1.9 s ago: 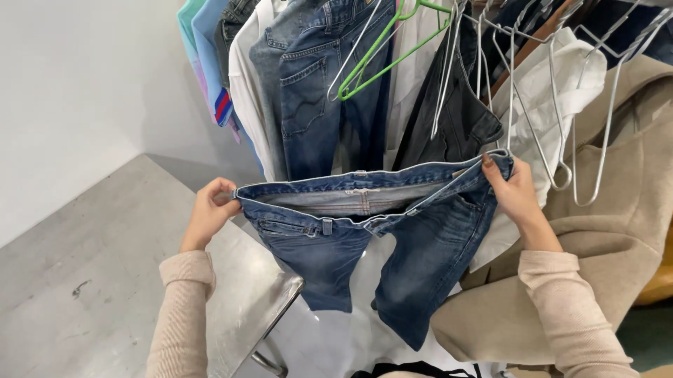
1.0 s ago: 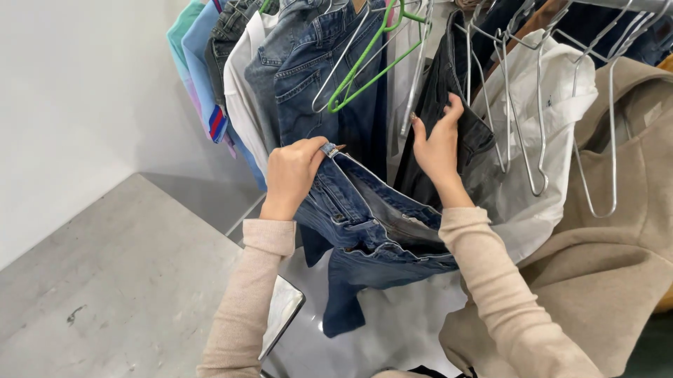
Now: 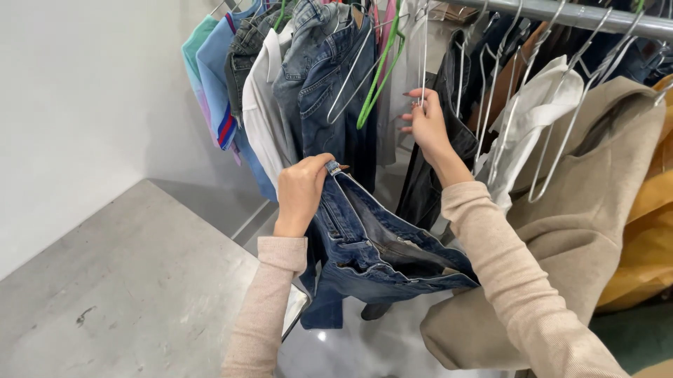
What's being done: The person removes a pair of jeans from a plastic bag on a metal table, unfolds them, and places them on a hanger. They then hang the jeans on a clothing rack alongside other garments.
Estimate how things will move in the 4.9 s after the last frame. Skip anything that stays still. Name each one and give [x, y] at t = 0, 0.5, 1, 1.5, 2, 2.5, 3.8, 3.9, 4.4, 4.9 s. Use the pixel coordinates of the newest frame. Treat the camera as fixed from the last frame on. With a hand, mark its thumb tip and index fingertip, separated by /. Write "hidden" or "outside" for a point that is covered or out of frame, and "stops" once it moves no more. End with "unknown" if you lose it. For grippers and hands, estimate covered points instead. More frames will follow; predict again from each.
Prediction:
blue denim jeans: [373, 250] [378, 259] [381, 254] [380, 249] [394, 260] [410, 349] outside outside outside outside
green plastic hanger: [384, 61] [384, 61] [384, 61] [400, 47] [433, 137] [503, 294] outside outside outside [336, 338]
white wire hanger: [424, 61] [427, 62] [448, 75] [448, 75] [448, 75] hidden hidden hidden hidden hidden
left hand: [324, 165]/[334, 159] [327, 174]/[337, 168] [327, 169]/[337, 165] [324, 168]/[338, 164] [345, 184]/[352, 175] [323, 297]/[338, 279] outside outside outside outside
right hand: [418, 107]/[411, 95] [418, 97]/[413, 90] [384, 103]/[401, 73] [403, 102]/[397, 86] [462, 201]/[451, 186] [612, 319]/[578, 325] [548, 348]/[537, 367] [548, 356]/[536, 374] [536, 335]/outside outside

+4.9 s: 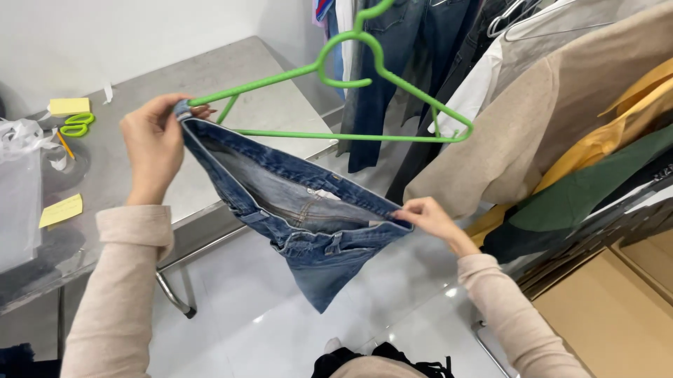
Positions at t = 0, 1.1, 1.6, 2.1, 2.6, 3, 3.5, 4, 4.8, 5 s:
blue denim jeans: [305, 218] [290, 214] [289, 247] [294, 235] [296, 241] [289, 244] [294, 247] [303, 241] [312, 237] [317, 236]
green plastic hanger: [342, 89] [254, 136] [285, 135] [267, 131] [274, 142] [279, 143] [307, 150] [322, 149] [347, 141] [350, 135]
left hand: [186, 112]/[202, 99] [127, 176]/[135, 170] [143, 173]/[157, 159] [134, 173]/[143, 167] [143, 180]/[150, 173] [138, 174]/[144, 169] [170, 169]/[179, 164] [184, 163]/[193, 159] [216, 142]/[225, 135] [218, 150]/[227, 141]
right hand: [393, 216]/[398, 219] [425, 168]/[414, 164] [406, 167]/[404, 163] [415, 160]/[408, 141] [405, 164]/[394, 152] [405, 172]/[415, 168] [397, 177]/[403, 169] [407, 177]/[415, 168] [406, 187]/[405, 176] [416, 171]/[426, 157]

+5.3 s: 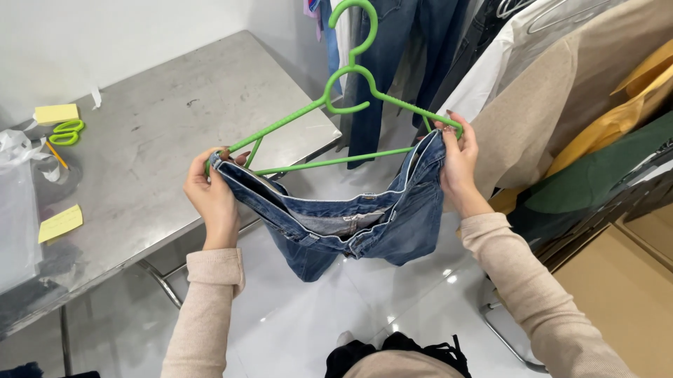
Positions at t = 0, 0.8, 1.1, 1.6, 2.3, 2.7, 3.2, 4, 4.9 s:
blue denim jeans: [336, 223] [329, 228] [310, 230] [291, 244] [310, 241] [323, 225] [313, 220] [318, 232] [320, 245]
green plastic hanger: [345, 110] [338, 112] [357, 111] [370, 166] [424, 148] [386, 165] [382, 168] [378, 164] [381, 194]
left hand: [217, 157]/[224, 148] [225, 157]/[232, 148] [226, 149]/[234, 143] [227, 157]/[238, 149] [220, 153]/[221, 147] [249, 149]/[241, 145] [237, 155]/[220, 132] [243, 162]/[234, 128] [258, 174]/[256, 166]
right hand: [440, 129]/[450, 109] [472, 113]/[442, 118] [466, 118]/[455, 142] [419, 162]/[383, 141] [453, 137]/[424, 124] [417, 164]/[385, 154] [415, 173]/[384, 164] [406, 157]/[376, 153] [418, 198]/[387, 194]

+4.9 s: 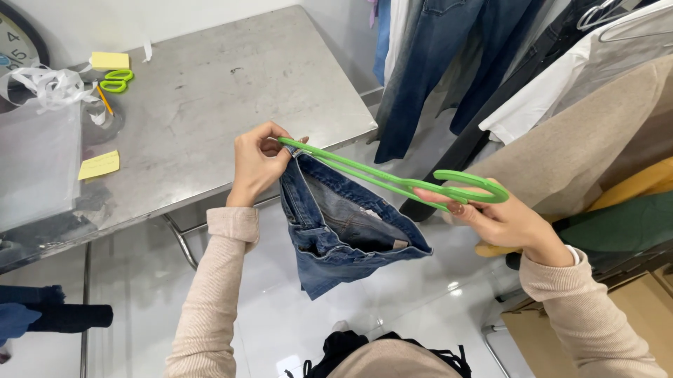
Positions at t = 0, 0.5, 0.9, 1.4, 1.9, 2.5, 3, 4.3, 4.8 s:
blue denim jeans: [342, 229] [328, 226] [330, 224] [341, 228] [347, 231] [348, 235] [353, 237] [354, 235] [362, 229]
green plastic hanger: [415, 189] [414, 202] [442, 146] [459, 158] [456, 129] [452, 133] [457, 131] [469, 141] [481, 126]
left hand: [293, 148]/[293, 139] [296, 169]/[299, 155] [301, 165]/[292, 167] [326, 174]/[321, 174] [341, 179]/[333, 178] [343, 187]/[339, 184] [345, 191]/[345, 187] [342, 174]/[345, 178] [347, 152]/[347, 153]
right hand: [456, 200]/[423, 190] [462, 218]/[428, 212] [474, 127]/[477, 104] [338, 186]/[355, 168] [346, 178]/[361, 183] [351, 181]/[361, 180] [353, 186]/[363, 183] [359, 179]/[374, 175] [363, 164]/[376, 156]

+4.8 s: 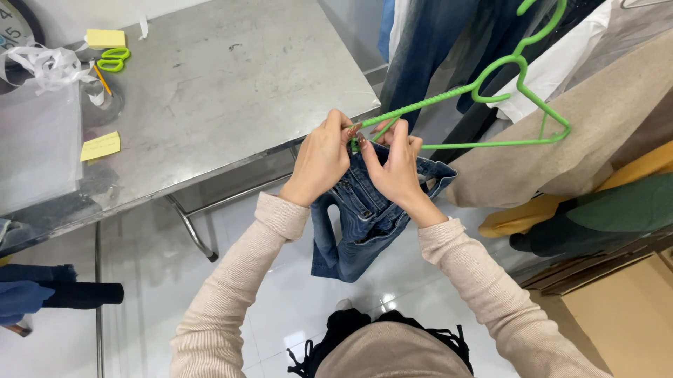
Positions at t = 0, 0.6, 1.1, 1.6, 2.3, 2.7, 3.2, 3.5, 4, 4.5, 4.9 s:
blue denim jeans: [363, 208] [370, 182] [349, 167] [327, 178] [321, 182] [319, 186] [329, 187] [320, 183] [319, 196] [328, 194] [344, 195]
green plastic hanger: [489, 100] [497, 54] [484, 22] [339, 4] [310, 69] [333, 92] [334, 87] [331, 91] [332, 98] [348, 92] [358, 92]
left hand: [347, 129]/[347, 130] [329, 76]/[329, 85] [294, 39]/[297, 53] [192, 43]/[195, 62] [180, 89]/[184, 98] [196, 89]/[198, 96] [194, 90]/[195, 100] [185, 88]/[186, 97] [187, 101]/[190, 115] [199, 97]/[207, 109] [218, 95]/[226, 106]
right hand: [364, 142]/[378, 133] [396, 139]/[391, 113] [428, 159]/[437, 142] [433, 169]/[432, 161] [438, 173]/[434, 162] [432, 154]/[425, 141] [446, 151]/[461, 120] [450, 147]/[455, 131] [441, 147]/[446, 153] [450, 147]/[443, 121] [465, 155]/[456, 131]

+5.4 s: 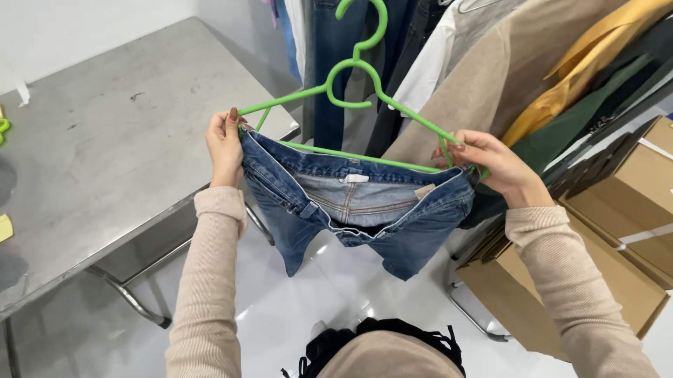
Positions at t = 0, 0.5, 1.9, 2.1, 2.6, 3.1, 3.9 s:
blue denim jeans: [352, 208] [407, 211] [335, 62] [325, 50] [348, 42] outside [381, 24]
green plastic hanger: [352, 107] [393, 108] outside outside outside outside outside
left hand: [232, 106]/[240, 116] [275, 97]/[281, 108] [361, 68]/[366, 60] [340, 51]/[348, 47] [350, 1]/outside outside outside
right hand: [452, 148]/[452, 158] [485, 162]/[473, 170] outside outside outside outside outside

